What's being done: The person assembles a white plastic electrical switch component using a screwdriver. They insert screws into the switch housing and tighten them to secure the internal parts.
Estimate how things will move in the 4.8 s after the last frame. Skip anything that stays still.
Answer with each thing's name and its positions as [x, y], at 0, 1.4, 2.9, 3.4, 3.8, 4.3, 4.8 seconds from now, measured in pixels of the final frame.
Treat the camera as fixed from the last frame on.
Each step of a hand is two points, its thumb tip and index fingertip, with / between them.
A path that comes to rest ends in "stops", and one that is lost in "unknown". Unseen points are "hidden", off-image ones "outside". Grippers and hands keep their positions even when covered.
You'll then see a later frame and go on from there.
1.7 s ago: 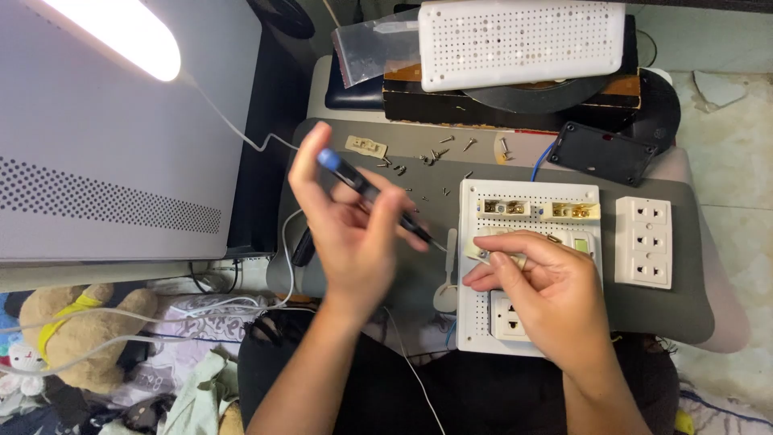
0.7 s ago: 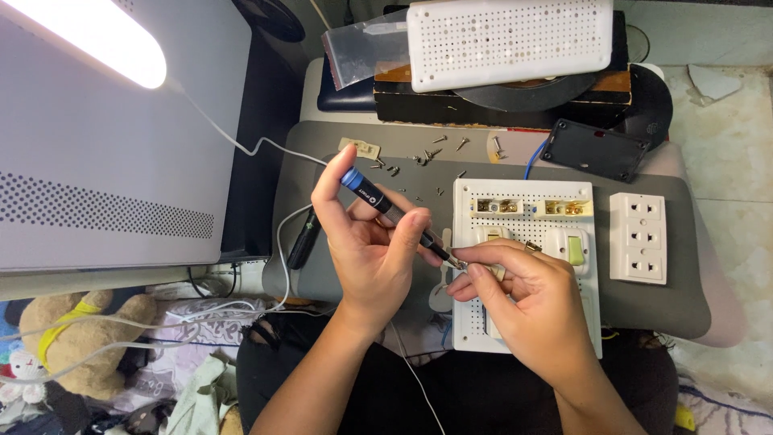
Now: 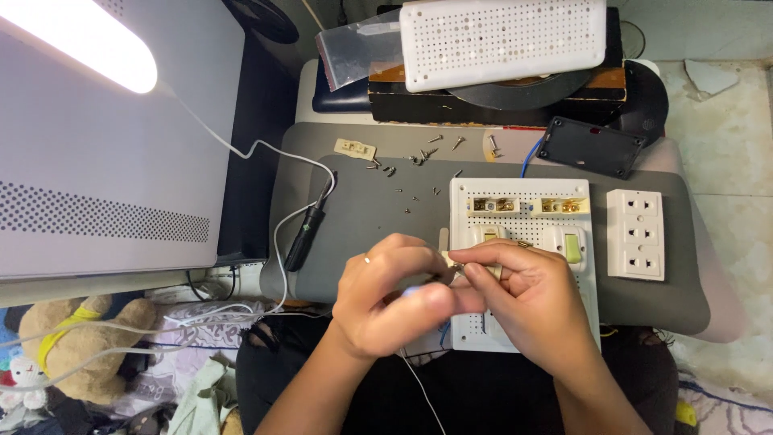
black screwdriver with blue cap: [425, 288] [463, 299] hidden [440, 263] [450, 278] [440, 272] [440, 276]
small cream plastic switch component: [473, 266] [496, 266] [492, 271] [486, 266] [480, 275] [488, 276] [489, 278]
left hand: [444, 292]/[439, 268] [479, 314]/[495, 309] [443, 270]/[464, 265] [441, 268]/[426, 243] [444, 281]/[445, 260] [457, 281]/[451, 275] [448, 287]/[454, 280]
right hand: [466, 266]/[450, 257] [470, 267]/[457, 255] [471, 266]/[458, 270] [463, 275]/[463, 257] [454, 278]/[453, 274] [455, 279]/[456, 277] [460, 279]/[459, 279]

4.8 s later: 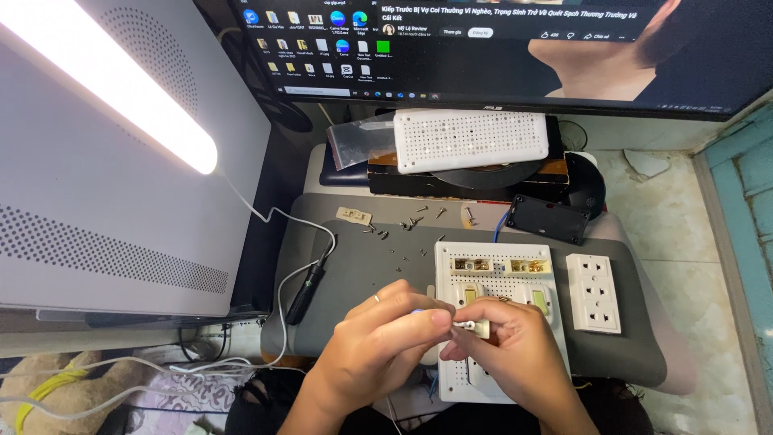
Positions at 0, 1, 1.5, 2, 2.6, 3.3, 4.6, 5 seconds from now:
black screwdriver with blue cap: [430, 315] [428, 325] [428, 314] [424, 320] [409, 271] [436, 300] [423, 278] [423, 288]
small cream plastic switch component: [473, 327] [475, 331] [476, 333] [475, 338] [473, 336] [471, 332] [467, 306] [468, 311]
left hand: [437, 327]/[442, 317] [446, 339]/[442, 328] [450, 360]/[432, 308] [449, 334]/[436, 322] [394, 308]/[445, 299] [456, 352]/[474, 318] [459, 314]/[450, 310] [462, 326]/[449, 321]
right hand: [447, 328]/[447, 328] [449, 336]/[452, 336] [453, 343]/[455, 329] [449, 348]/[448, 345] [456, 350]/[454, 330] [460, 357]/[452, 338] [472, 315]/[450, 293] [479, 314]/[456, 292]

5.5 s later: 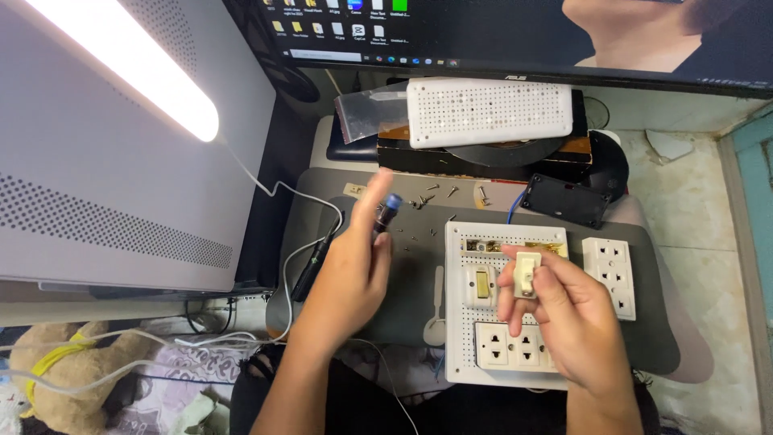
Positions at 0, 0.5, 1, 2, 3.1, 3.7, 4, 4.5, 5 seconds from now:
black screwdriver with blue cap: [379, 227] [396, 244] [409, 296] [446, 317] [469, 333] [467, 342] [473, 346] [471, 354] [469, 348]
small cream plastic switch component: [527, 274] [502, 275] [506, 286] [506, 296] [529, 288] [524, 297] [532, 298] [522, 304] [523, 306]
left hand: [384, 239]/[386, 174] [415, 240]/[422, 230] [410, 288]/[400, 244] [444, 329]/[422, 320] [489, 344]/[461, 342] [487, 357]/[456, 354] [487, 358]/[447, 365] [496, 374]/[440, 376] [474, 352]/[458, 365]
right hand: [536, 269]/[503, 250] [509, 275]/[486, 236] [501, 285]/[487, 267] [497, 284]/[506, 287] [522, 278]/[532, 278] [516, 290]/[530, 288] [523, 291]/[536, 287] [514, 303]/[522, 296] [510, 290]/[524, 292]

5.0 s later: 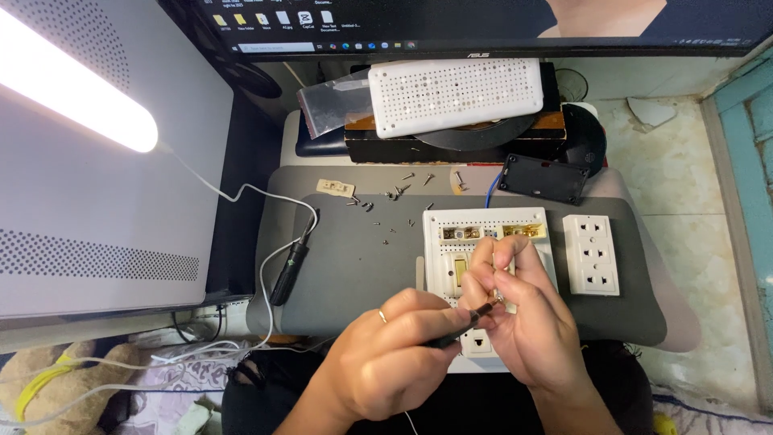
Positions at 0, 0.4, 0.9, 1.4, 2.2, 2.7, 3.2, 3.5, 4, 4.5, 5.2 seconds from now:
small cream plastic switch component: [504, 289] [501, 286] [497, 290] [498, 289] [495, 287] [493, 294] [491, 293] [493, 291] [487, 291] [488, 289] [478, 293]
left hand: [451, 342]/[438, 356] [444, 351]/[416, 357] [444, 347]/[402, 350] [453, 351]/[423, 354] [460, 369]/[454, 382] [456, 380]/[451, 376] [461, 369]/[451, 380] [455, 363]/[447, 363] [438, 350]/[441, 365] [441, 349]/[439, 363] [424, 341]/[442, 339]
right hand: [490, 273]/[503, 274] [483, 289]/[492, 277] [493, 310]/[484, 278] [491, 280]/[482, 274] [486, 282]/[480, 276] [484, 292]/[478, 282] [486, 287]/[478, 282] [486, 289]/[489, 280] [480, 286]/[482, 280] [481, 288]/[480, 276] [472, 282]/[465, 277]

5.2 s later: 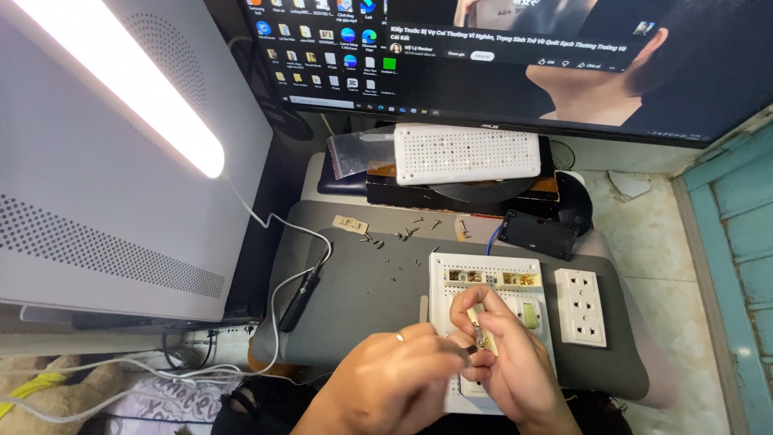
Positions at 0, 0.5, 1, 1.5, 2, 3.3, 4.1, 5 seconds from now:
black screwdriver with blue cap: [465, 353] hidden hidden hidden [425, 329] [359, 278] stops
small cream plastic switch component: [481, 330] [490, 328] [484, 331] [482, 327] [468, 307] [522, 293] [513, 297] [510, 295]
left hand: [439, 364]/[457, 361] [474, 335]/[483, 330] [473, 339]/[467, 340] [469, 339]/[450, 337] [457, 320]/[451, 318] [384, 265]/[384, 261] [367, 266]/[375, 260] [370, 263]/[373, 260]
right hand: [475, 319]/[469, 314] [499, 316]/[480, 294] [491, 315]/[471, 301] [487, 312]/[465, 299] [479, 314]/[451, 287] [523, 290]/[497, 266] [517, 294]/[489, 271] [507, 308]/[484, 265]

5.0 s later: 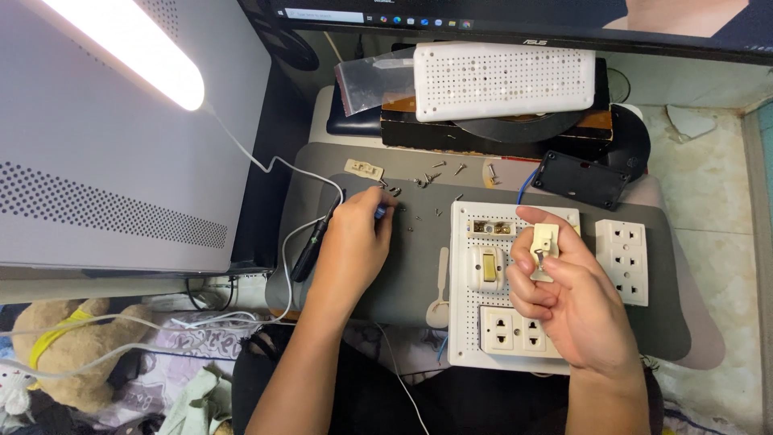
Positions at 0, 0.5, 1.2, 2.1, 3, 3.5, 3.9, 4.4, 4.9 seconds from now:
black screwdriver with blue cap: [371, 222] [379, 223] [376, 227] [442, 278] [438, 269] [438, 272] [443, 271] [362, 235] [417, 278]
small cream plastic switch component: [545, 251] [533, 252] [512, 259] [507, 260] [498, 267] [497, 271] [496, 264] [508, 267] [501, 269]
left hand: [385, 213]/[389, 210] [403, 203]/[408, 191] [425, 196]/[416, 191] [498, 267]/[485, 257] [490, 267]/[491, 263] [489, 266]/[494, 266] [485, 262]/[492, 260] [360, 205]/[369, 236] [472, 285]/[481, 269]
right hand: [540, 265]/[516, 217] [516, 267]/[502, 216] [491, 265]/[478, 225] [498, 264]/[477, 225] [490, 285]/[466, 238] [504, 267]/[465, 227] [501, 263]/[468, 228] [513, 264]/[476, 233] [507, 269]/[476, 230]

